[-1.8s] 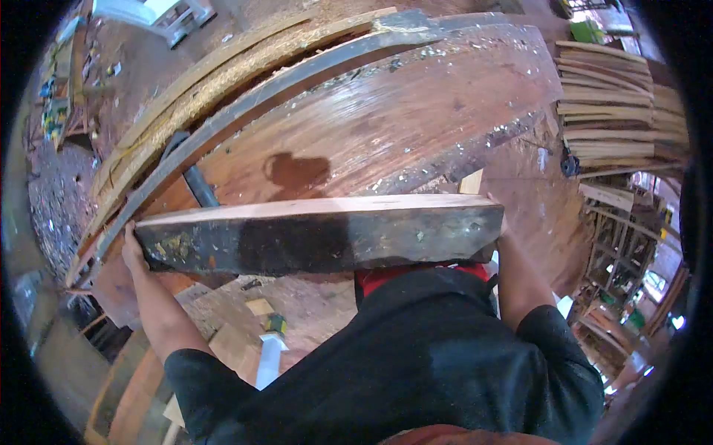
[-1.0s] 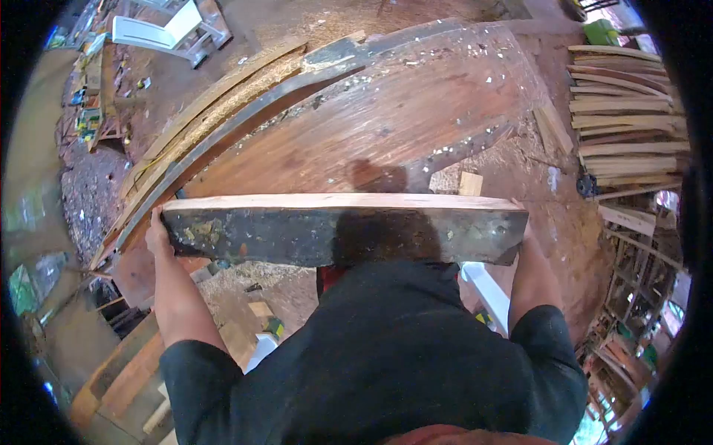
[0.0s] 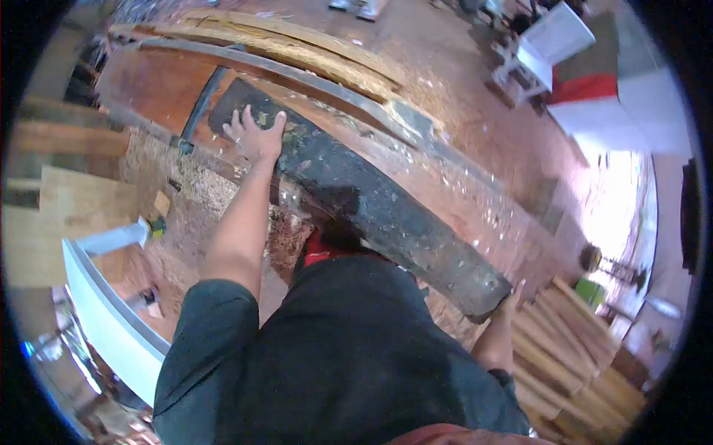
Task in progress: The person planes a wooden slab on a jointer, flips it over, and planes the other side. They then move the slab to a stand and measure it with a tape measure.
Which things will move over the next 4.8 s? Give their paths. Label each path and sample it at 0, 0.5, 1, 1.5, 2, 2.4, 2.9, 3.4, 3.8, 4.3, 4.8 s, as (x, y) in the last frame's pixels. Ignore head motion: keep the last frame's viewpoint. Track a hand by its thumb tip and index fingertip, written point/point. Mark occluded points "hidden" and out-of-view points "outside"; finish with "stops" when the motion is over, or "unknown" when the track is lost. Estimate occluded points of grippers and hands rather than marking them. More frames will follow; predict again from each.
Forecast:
dark weathered wooden slab: (362, 198) (362, 182) (388, 208) (408, 218) (395, 186) (370, 165) (352, 144) (341, 130) (327, 120) (311, 112) (306, 108)
right hand: (523, 278)/(503, 270) (510, 249)/(507, 263) (510, 251)/(502, 250) (510, 255)/(501, 255) (502, 228)/(491, 232) (491, 207)/(480, 207) (473, 175)/(464, 181) (457, 157)/(453, 163) (443, 149)/(439, 153) (429, 153)/(434, 142) (394, 182)/(395, 167)

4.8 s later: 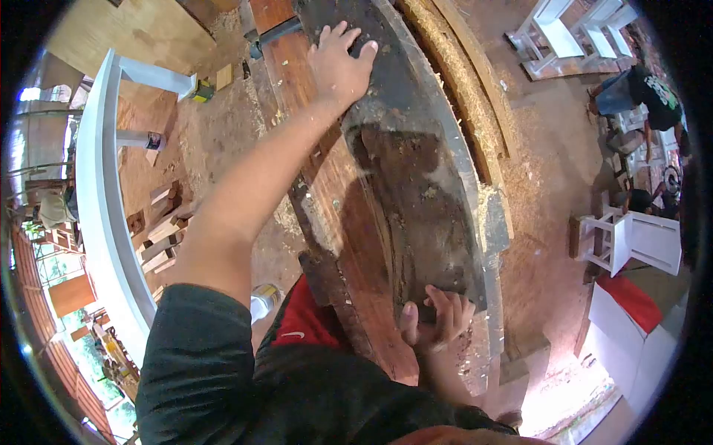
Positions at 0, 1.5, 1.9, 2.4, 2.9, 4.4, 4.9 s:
dark weathered wooden slab: (399, 128) (339, 24) (318, 1) (285, 4) (309, 13) outside outside
left hand: (374, 48)/(356, 32) outside outside (285, 100)/(279, 101) (287, 102)/(278, 100) (287, 104)/(267, 107) (287, 106)/(268, 109)
right hand: (413, 302)/(430, 288) (353, 108)/(364, 99) (331, 60)/(344, 55) (321, 78)/(346, 43) (317, 53)/(339, 23) outside outside

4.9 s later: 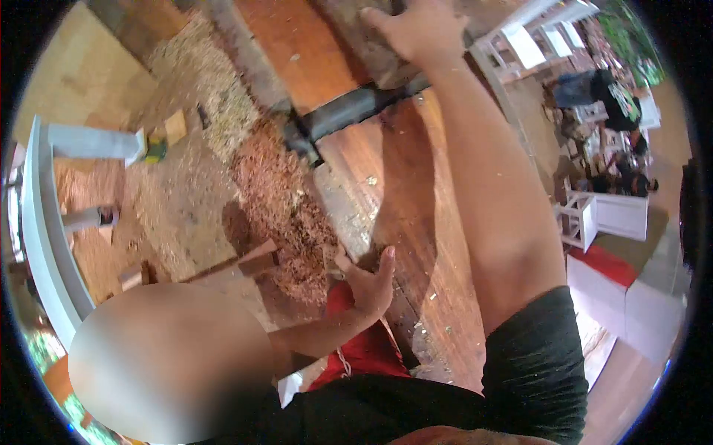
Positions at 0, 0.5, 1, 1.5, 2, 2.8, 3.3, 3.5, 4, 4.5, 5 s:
dark weathered wooden slab: (362, 17) outside outside outside outside (182, 66) (191, 59) (205, 68) (209, 60) (206, 71) (201, 72)
left hand: (390, 248)/(341, 239) (390, 252)/(338, 245) (392, 256)/(338, 244) (235, 197)/(246, 198) (221, 57)/(241, 60) (150, 213)/(189, 214) (161, 199)/(188, 202) (163, 203)/(190, 208) (166, 200)/(194, 207) (169, 199)/(196, 207) (172, 194)/(199, 203)
right hand: (370, 13)/outside outside outside (240, 35)/(322, 2) (218, 41)/outside (198, 265)/(237, 271) (200, 255)/(212, 273) (222, 296)/(272, 339) unknown

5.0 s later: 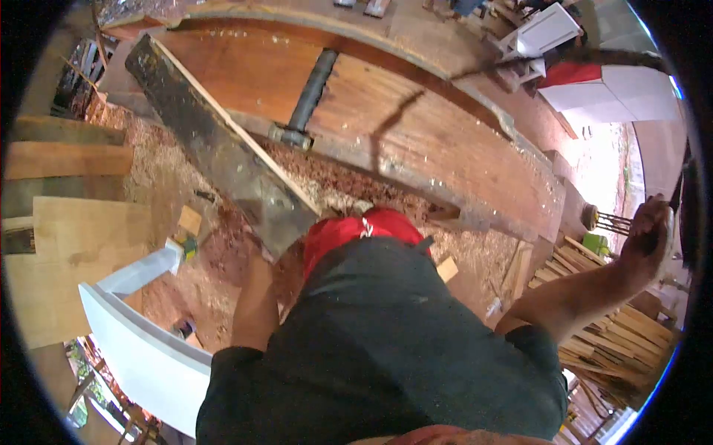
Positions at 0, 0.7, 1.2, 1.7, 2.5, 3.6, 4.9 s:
dark weathered wooden slab: (212, 145) (220, 146) (215, 144) (210, 146) (240, 129) (277, 150) (288, 150)
long thin strip of bark: (635, 60) (653, 288) hidden hidden hidden hidden hidden
left hand: (244, 219)/(262, 216) (246, 208)/(264, 208) (245, 207)/(265, 206) (228, 224)/(248, 219) (289, 223)/(310, 221) (323, 223)/(347, 205) (180, 70)/(167, 82)

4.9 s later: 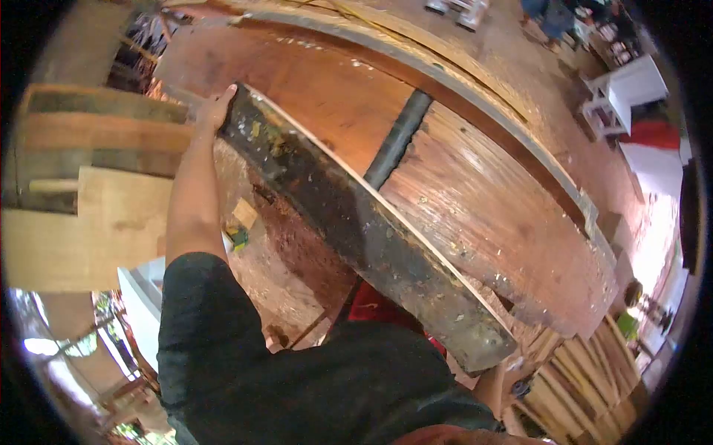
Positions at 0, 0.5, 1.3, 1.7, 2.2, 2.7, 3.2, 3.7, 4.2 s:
dark weathered wooden slab: (354, 222) (399, 259) (516, 342) (536, 321) (558, 272) (585, 295) (591, 277) (586, 263) (572, 245)
left hand: (235, 89)/(221, 97) (258, 90)/(250, 106) (515, 200)/(475, 183) (529, 252)/(504, 226) (550, 211)/(520, 197) (574, 245)/(551, 240) (567, 229)/(544, 223) (559, 214)/(534, 206) (534, 182)/(502, 172)
right hand: (514, 320)/(496, 311) (513, 337)/(499, 329) (534, 398)/(526, 390) (561, 367)/(553, 358) (610, 321)/(601, 311) (606, 329)/(613, 319) (603, 328)/(607, 315) (600, 319)/(604, 305) (593, 305)/(597, 288)

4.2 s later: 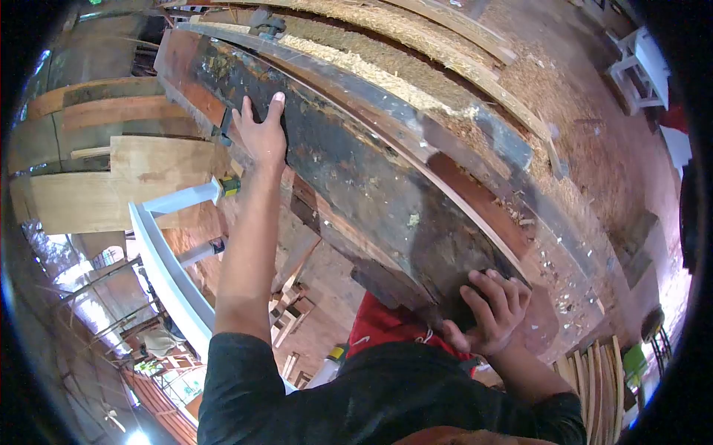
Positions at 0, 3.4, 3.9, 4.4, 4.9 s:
dark weathered wooden slab: (354, 178) hidden hidden hidden (169, 85)

